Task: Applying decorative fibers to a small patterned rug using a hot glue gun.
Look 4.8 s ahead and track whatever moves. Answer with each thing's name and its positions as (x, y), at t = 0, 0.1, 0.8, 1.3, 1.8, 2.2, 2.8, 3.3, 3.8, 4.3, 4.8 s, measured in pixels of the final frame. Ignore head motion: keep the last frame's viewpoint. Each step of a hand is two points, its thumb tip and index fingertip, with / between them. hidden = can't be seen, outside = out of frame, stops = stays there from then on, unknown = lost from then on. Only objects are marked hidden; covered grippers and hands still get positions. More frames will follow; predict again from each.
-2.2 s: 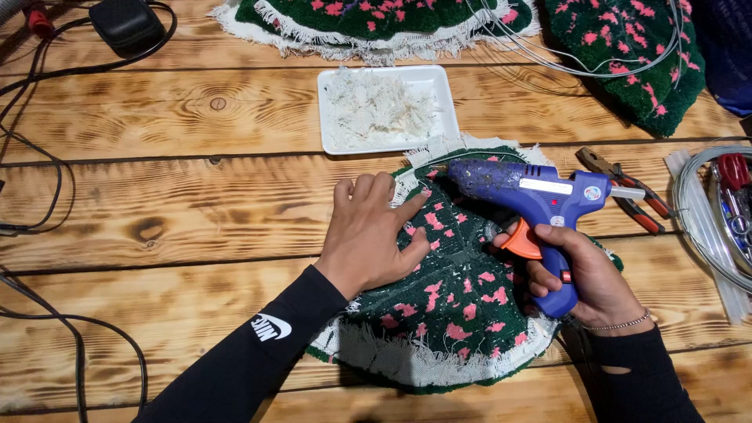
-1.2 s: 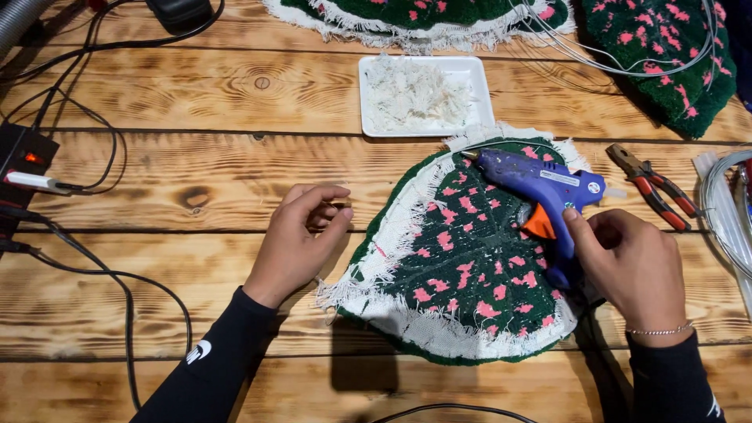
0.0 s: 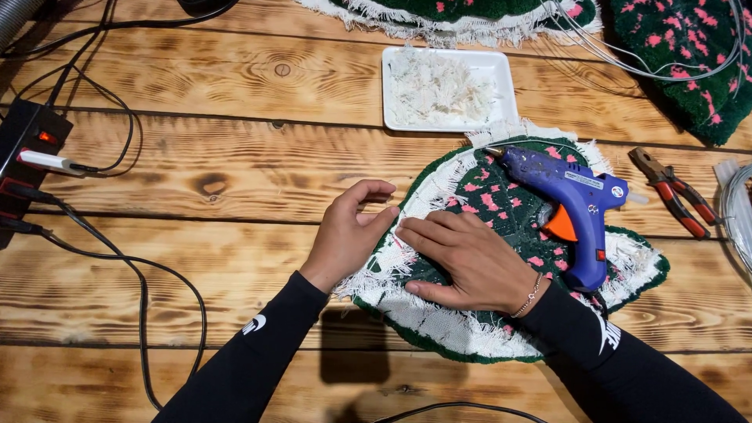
left hand: (396, 210)/(392, 191) (401, 213)/(393, 189) (397, 211)/(391, 188) (395, 214)/(386, 187) (390, 214)/(381, 196) (386, 203)/(382, 193) (399, 211)/(386, 187) (399, 207)/(397, 183) (399, 210)/(391, 180) (402, 206)/(395, 176) (404, 202)/(409, 161)
right hand: (409, 291)/(401, 231) (408, 287)/(403, 229) (412, 295)/(400, 230) (413, 296)/(401, 229) (393, 331)/(384, 255) (393, 320)/(383, 252) (401, 314)/(391, 248) (411, 285)/(407, 224) (411, 284)/(407, 219) (414, 282)/(409, 223) (418, 261)/(418, 200)

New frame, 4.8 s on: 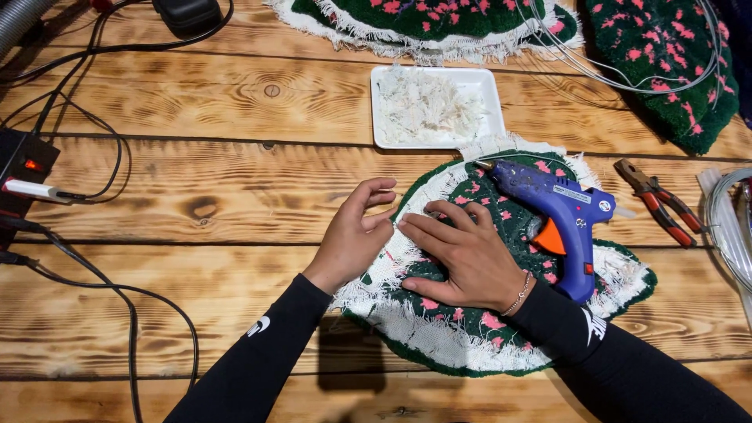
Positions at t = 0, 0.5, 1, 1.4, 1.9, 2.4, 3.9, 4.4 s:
left hand: (390, 224)/(394, 183) (399, 197)/(398, 166) (407, 204)/(400, 168) (402, 201)/(404, 170) (400, 201)/(402, 164) (404, 188)/(412, 160) (423, 189)/(421, 157) (424, 189)/(419, 156)
right hand: (404, 286)/(403, 224) (407, 278)/(410, 219) (414, 268)/(415, 216) (409, 273)/(410, 215) (408, 272)/(408, 222) (417, 258)/(422, 209) (427, 254)/(431, 204) (425, 253)/(433, 201)

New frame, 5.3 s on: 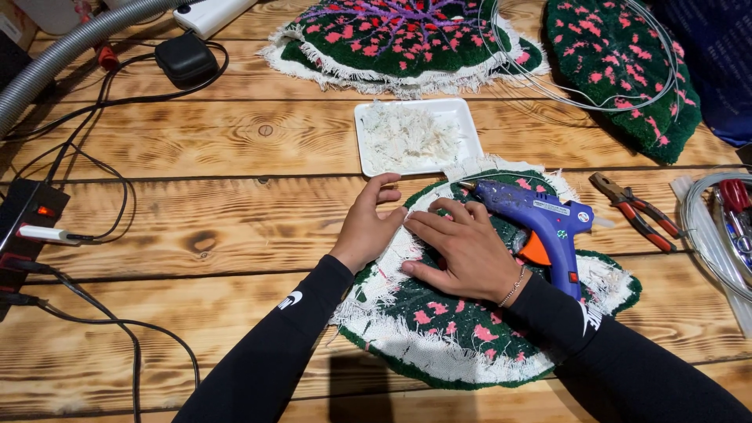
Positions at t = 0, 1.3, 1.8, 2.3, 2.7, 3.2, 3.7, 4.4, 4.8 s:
left hand: (404, 210)/(398, 178) (415, 197)/(413, 166) (422, 200)/(411, 168) (417, 195)/(415, 167) (424, 199)/(417, 166) (410, 192)/(414, 167) (410, 188)/(415, 167) (433, 179)/(442, 157) (433, 179)/(442, 160)
right hand: (405, 270)/(411, 222) (418, 260)/(423, 212) (418, 260)/(429, 214) (420, 258)/(427, 208) (420, 258)/(431, 210) (419, 263)/(425, 213) (417, 262)/(426, 212) (432, 248)/(449, 197) (434, 248)/(448, 199)

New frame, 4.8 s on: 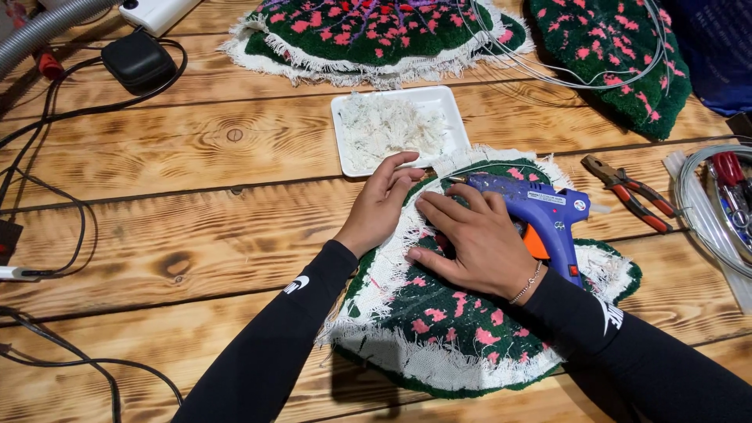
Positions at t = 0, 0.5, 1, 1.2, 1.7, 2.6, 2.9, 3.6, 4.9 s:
blue hot glue gun: (538, 210) (538, 210) (538, 210) (538, 210) (538, 210) (522, 225) (526, 219) (538, 230) (537, 225)
green and pink leaf-shaped rug with white fringe: (469, 271) (469, 271) (469, 271) (469, 271) (465, 287) (481, 315) (478, 310) stops
left hand: (408, 178)/(417, 157) (394, 174)/(413, 155) (392, 173)/(416, 157) (389, 172)/(413, 159) (419, 205)/(411, 168) (396, 226)/(388, 202) (408, 206)/(402, 187) (418, 210)/(410, 183) (414, 207)/(403, 179)
right hand: (412, 255)/(424, 200) (412, 253)/(427, 201) (406, 245)/(427, 196) (405, 249)/(429, 199) (453, 230)/(464, 218) (555, 273)/(546, 259) (551, 260)/(541, 253) (558, 280)/(524, 252) (544, 251)/(530, 256)

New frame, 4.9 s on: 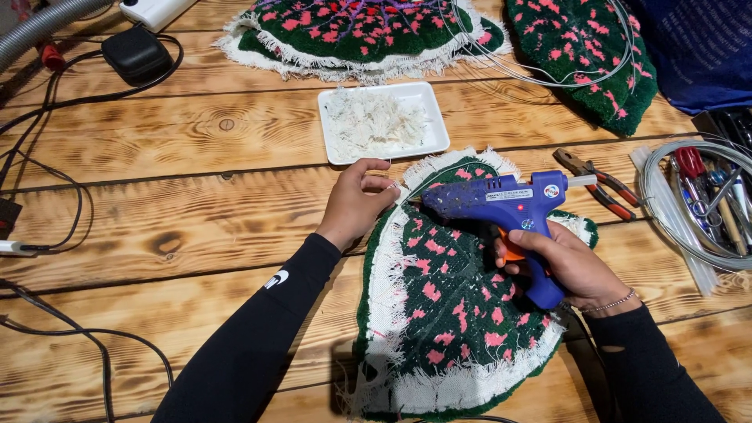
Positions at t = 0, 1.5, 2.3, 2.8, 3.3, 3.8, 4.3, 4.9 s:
blue hot glue gun: (508, 208) (506, 203) (507, 205) (503, 203) (503, 199) (502, 191) stops
left hand: (397, 192)/(389, 167) (398, 190)/(390, 167) (405, 199)/(398, 173) (410, 216)/(411, 186) (411, 223)/(404, 178) (381, 191)/(373, 160) (380, 171)/(388, 154) (369, 170)/(384, 153)
right hand: (514, 232)/(502, 237) (509, 227)/(496, 232) (512, 226)/(494, 225) (515, 214)/(532, 222) (520, 210)/(537, 217) (492, 211)/(512, 193) (399, 242)/(407, 201) (394, 249)/(405, 201)

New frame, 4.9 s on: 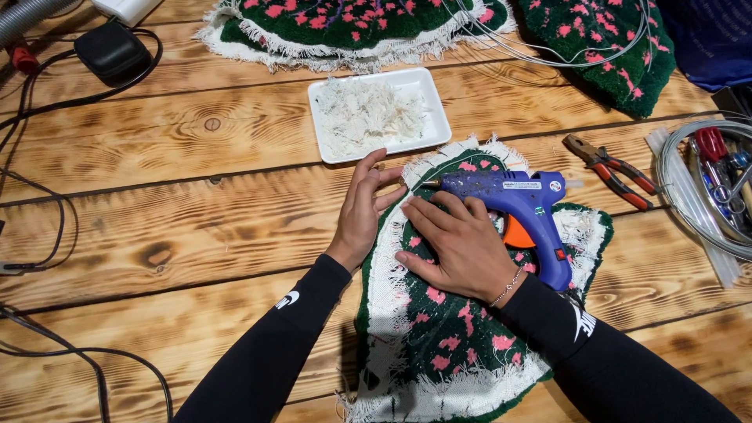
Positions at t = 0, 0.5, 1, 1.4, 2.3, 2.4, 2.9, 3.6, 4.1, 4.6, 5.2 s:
blue hot glue gun: (518, 199) (518, 199) (518, 199) (520, 216) (522, 213) (525, 219) (507, 221) (501, 220) (505, 213) stops
green and pink leaf-shaped rug with white fringe: (464, 284) (464, 284) (464, 284) (460, 291) (457, 291) (460, 296) stops
left hand: (369, 172)/(384, 151) (366, 168)/(384, 154) (420, 180)/(417, 186) (409, 180)/(402, 185) (407, 217)/(396, 169) (400, 222)/(390, 173) (378, 210)/(367, 176) (382, 203)/(367, 169) stops
right hand: (398, 257)/(409, 204) (413, 251)/(420, 206) (546, 185)/(540, 212) (544, 213)/(547, 212) (543, 244)/(524, 225) (545, 253)/(514, 230) (521, 236)/(495, 227) (508, 240)/(496, 240) (511, 232)/(499, 232) (510, 238)/(499, 239) (513, 234)/(503, 238)

